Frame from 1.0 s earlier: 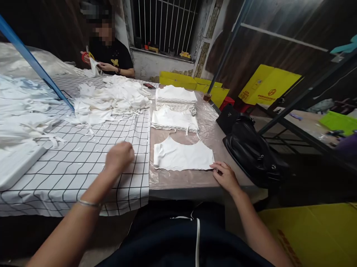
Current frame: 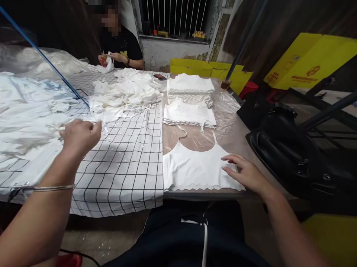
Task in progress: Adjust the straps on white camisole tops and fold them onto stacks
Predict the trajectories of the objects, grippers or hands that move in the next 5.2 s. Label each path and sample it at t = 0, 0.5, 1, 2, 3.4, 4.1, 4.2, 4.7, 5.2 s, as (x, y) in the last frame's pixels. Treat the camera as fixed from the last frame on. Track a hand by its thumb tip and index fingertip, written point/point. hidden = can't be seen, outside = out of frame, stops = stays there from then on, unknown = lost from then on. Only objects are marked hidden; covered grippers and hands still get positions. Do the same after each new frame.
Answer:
white camisole top: (201, 169) (201, 170) (203, 175) (201, 161) (200, 174) (199, 178) stops
left hand: (101, 126)/(101, 133) (181, 143)/(184, 153) (184, 145)/(189, 145) (179, 137)/(182, 138) (178, 166)/(178, 166) (182, 163)/(181, 167) (181, 164)/(182, 166) (180, 164)/(181, 167) (181, 165)/(180, 170)
right hand: (224, 165)/(221, 159) (187, 133)/(184, 134) (193, 151)/(198, 155) (192, 171)/(189, 180) (193, 133)/(192, 134) (180, 157)/(183, 157) (179, 158)/(182, 159) (180, 160)/(181, 161) (183, 162)/(185, 162)

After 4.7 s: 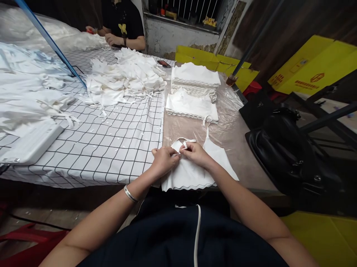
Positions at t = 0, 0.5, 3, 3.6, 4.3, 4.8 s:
white camisole top: (196, 173) (196, 173) (193, 161) (199, 155) (194, 162) (199, 171)
left hand: (179, 155)/(179, 159) (179, 157)/(178, 161) (228, 183)/(241, 186) (214, 169)/(222, 164) (226, 158)/(229, 161) (226, 146)/(232, 150)
right hand: (179, 151)/(180, 152) (182, 153)/(184, 154) (207, 120)/(208, 122) (213, 118)/(218, 118) (238, 192)/(239, 197) (235, 173)/(226, 179)

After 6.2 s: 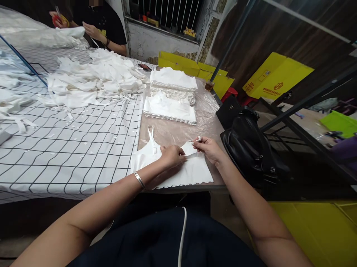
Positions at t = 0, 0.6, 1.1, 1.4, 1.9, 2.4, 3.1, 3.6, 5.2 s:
white camisole top: (178, 172) (177, 173) (180, 172) (169, 165) (175, 167) (179, 170) (181, 70) (172, 107) (173, 107)
left hand: (186, 157)/(184, 159) (186, 157)/(182, 160) (183, 160)/(182, 154) (192, 199)/(197, 178) (149, 170)/(147, 165) (144, 167)/(137, 169) (151, 66)/(151, 61) (151, 110)/(149, 106) outside
right hand: (191, 143)/(194, 142) (183, 153)/(185, 154) (187, 152)/(188, 150) (191, 127)/(191, 127) (201, 137)/(211, 143) (212, 169)/(217, 172) (206, 85)/(211, 82) (192, 118)/(194, 118) unknown

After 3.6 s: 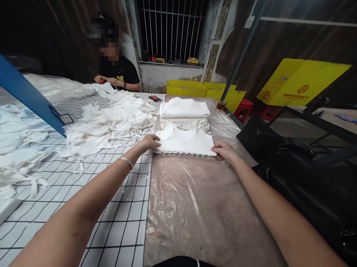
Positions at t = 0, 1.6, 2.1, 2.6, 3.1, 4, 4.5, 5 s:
white camisole top: hidden (94, 106) (191, 180) (198, 200) (197, 206) (223, 230) (266, 212) (217, 168)
left hand: (162, 146)/(160, 141) (84, 42)/(78, 45) (170, 150)/(161, 150) (197, 183)/(205, 183) (211, 206)/(224, 201) (290, 192)/(256, 177) (187, 204)/(176, 195) (161, 129)/(146, 123)

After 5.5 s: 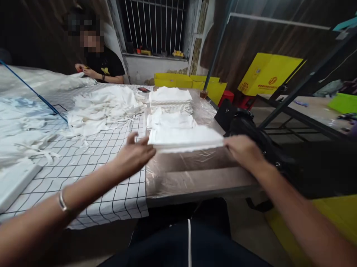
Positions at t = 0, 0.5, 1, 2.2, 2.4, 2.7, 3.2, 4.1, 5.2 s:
white camisole top: (187, 138) (183, 166) (184, 169) (184, 175) (184, 174) (187, 174) (186, 170) (183, 178) (180, 177)
left hand: (147, 148)/(153, 155) (154, 183)/(155, 181) (150, 187)/(152, 183) (162, 138)/(161, 138) (157, 128)/(159, 126) (153, 110)/(155, 108) (150, 94)/(152, 97) (170, 161)/(171, 154) (152, 165)/(153, 155)
right hand: (228, 143)/(223, 145) (220, 181)/(219, 175) (221, 180)/(219, 175) (175, 194)/(169, 176) (175, 196)/(171, 175) (174, 198)/(170, 176) (175, 199)/(170, 179) (174, 148)/(172, 154) (184, 146)/(182, 149)

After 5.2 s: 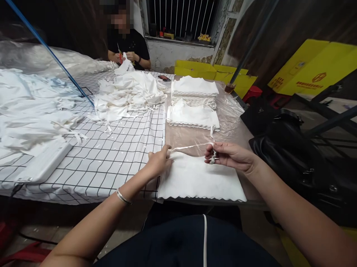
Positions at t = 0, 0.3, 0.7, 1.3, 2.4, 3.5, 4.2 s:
left hand: (170, 160)/(171, 150) (189, 152)/(189, 140) (189, 128)/(191, 132) (181, 133)/(183, 137) (183, 166)/(179, 169) (179, 165)/(179, 165) (179, 190)/(182, 175)
right hand: (210, 147)/(208, 150) (202, 142)/(199, 145) (199, 150)/(196, 155) (190, 157)/(190, 158) (181, 160)/(182, 161) (183, 163)/(184, 162) (172, 134)/(172, 129)

